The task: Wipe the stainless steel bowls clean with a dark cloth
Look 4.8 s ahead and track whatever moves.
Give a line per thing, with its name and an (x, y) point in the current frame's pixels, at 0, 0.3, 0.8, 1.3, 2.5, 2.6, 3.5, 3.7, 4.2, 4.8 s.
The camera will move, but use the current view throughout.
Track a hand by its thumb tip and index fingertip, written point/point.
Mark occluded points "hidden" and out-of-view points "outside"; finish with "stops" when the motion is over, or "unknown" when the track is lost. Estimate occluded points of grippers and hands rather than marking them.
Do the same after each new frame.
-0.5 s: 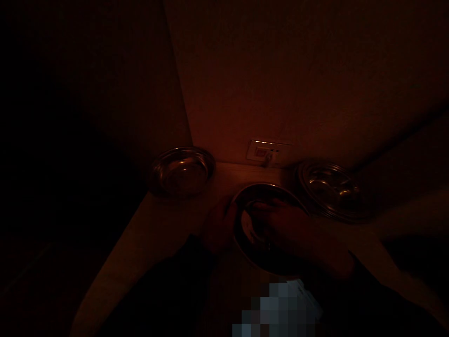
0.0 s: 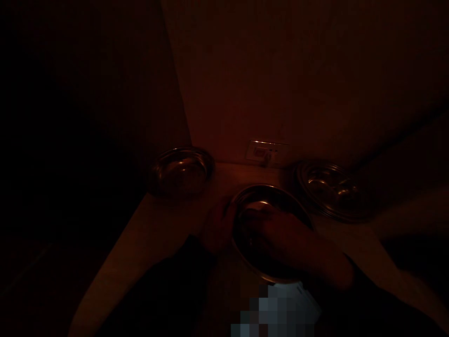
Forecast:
dark cloth: (256, 225) (261, 215) (261, 215) hidden (259, 233) (257, 232) (255, 230) stops
left hand: (234, 201)/(242, 201) (235, 202)/(243, 199) (236, 202)/(244, 200) (234, 200)/(241, 198) (232, 201)/(240, 198) (232, 201)/(239, 198) (236, 198)/(244, 195) (237, 200)/(241, 190) (235, 201)/(240, 190) (232, 196)/(238, 194)
right hand: (256, 232)/(245, 229) (260, 222)/(249, 216) (260, 222)/(248, 213) unknown

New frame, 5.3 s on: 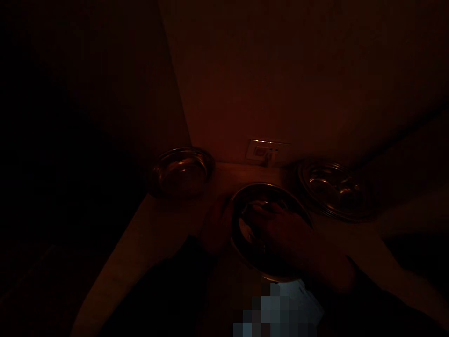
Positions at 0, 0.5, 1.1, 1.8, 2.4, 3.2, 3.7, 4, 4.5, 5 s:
dark cloth: (258, 216) (260, 213) (261, 213) (258, 216) (258, 228) (258, 222) (263, 212) (258, 226) (258, 222) (259, 217)
right hand: (259, 229)/(246, 218) (261, 223)/(248, 214) (262, 223)/(250, 212) (259, 229)/(244, 215) (262, 256)/(238, 250) (258, 243)/(238, 237) (266, 221)/(252, 213) (257, 246)/(241, 240) (258, 235)/(247, 227) (260, 229)/(248, 223)

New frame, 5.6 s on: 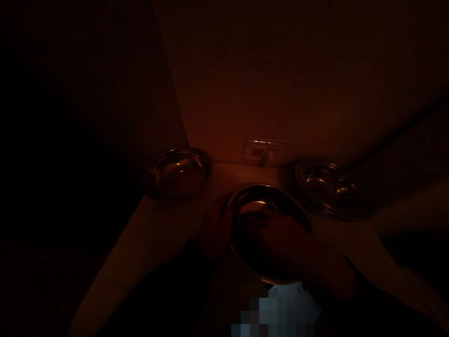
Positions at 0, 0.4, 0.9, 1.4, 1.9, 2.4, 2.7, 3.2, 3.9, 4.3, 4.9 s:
dark cloth: (256, 224) (259, 222) (255, 227) (255, 226) (255, 226) (258, 211) (257, 226) (258, 210) (256, 221) stops
right hand: (256, 234)/(243, 229) (259, 233)/(246, 226) (257, 236)/(244, 231) (255, 235)/(240, 231) (253, 243)/(236, 235) (260, 224)/(246, 215) (255, 248)/(238, 244) (259, 221)/(246, 212) (250, 245)/(235, 240) (251, 248)/(235, 241) (258, 234)/(242, 228)

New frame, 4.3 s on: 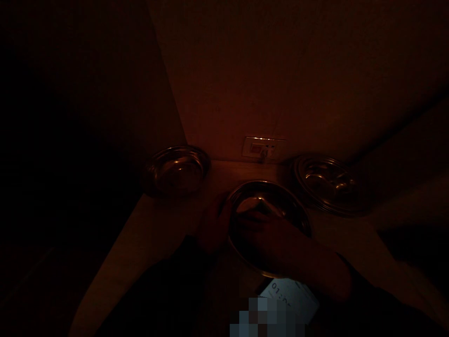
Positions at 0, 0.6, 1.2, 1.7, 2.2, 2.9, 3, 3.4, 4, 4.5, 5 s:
dark cloth: (254, 220) (255, 217) (256, 221) (257, 219) (257, 218) (256, 221) (255, 221) (256, 211) (254, 224) (257, 209) (254, 216)
right hand: (249, 244)/(233, 237) (256, 231)/(240, 225) (257, 239)/(246, 238) (255, 240)/(245, 236) (257, 230)/(248, 226) (249, 241)/(237, 235) (250, 239)/(235, 234) (255, 224)/(244, 220) (254, 244)/(236, 243) (257, 226)/(240, 217) (252, 232)/(235, 221)

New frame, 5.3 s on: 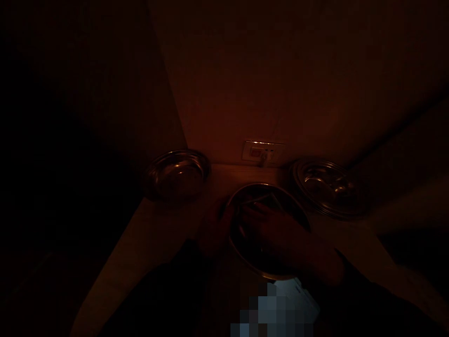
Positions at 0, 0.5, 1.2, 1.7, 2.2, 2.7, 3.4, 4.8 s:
dark cloth: (257, 211) (255, 225) (256, 216) (256, 215) (258, 212) (258, 212) (258, 214) (255, 224)
right hand: (254, 229)/(239, 217) (252, 252)/(235, 249) (252, 239)/(236, 232) (256, 233)/(239, 225) (260, 223)/(246, 214) (259, 223)/(246, 214) (259, 222)/(247, 213) (254, 253)/(239, 251)

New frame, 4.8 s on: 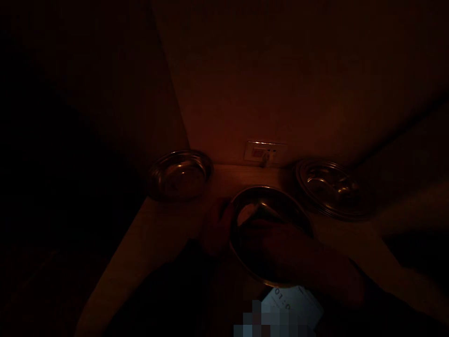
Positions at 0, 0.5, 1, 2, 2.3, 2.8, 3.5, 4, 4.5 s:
dark cloth: (257, 224) (261, 214) (259, 211) (259, 220) (260, 215) (257, 215) (257, 224) stops
right hand: (256, 253)/(241, 251) (260, 223)/(247, 215) (259, 224)/(244, 216) (259, 245)/(239, 244) (262, 221)/(248, 214) (256, 235)/(239, 231) (258, 248)/(239, 244) (259, 242)/(244, 239) (256, 241)/(243, 237)

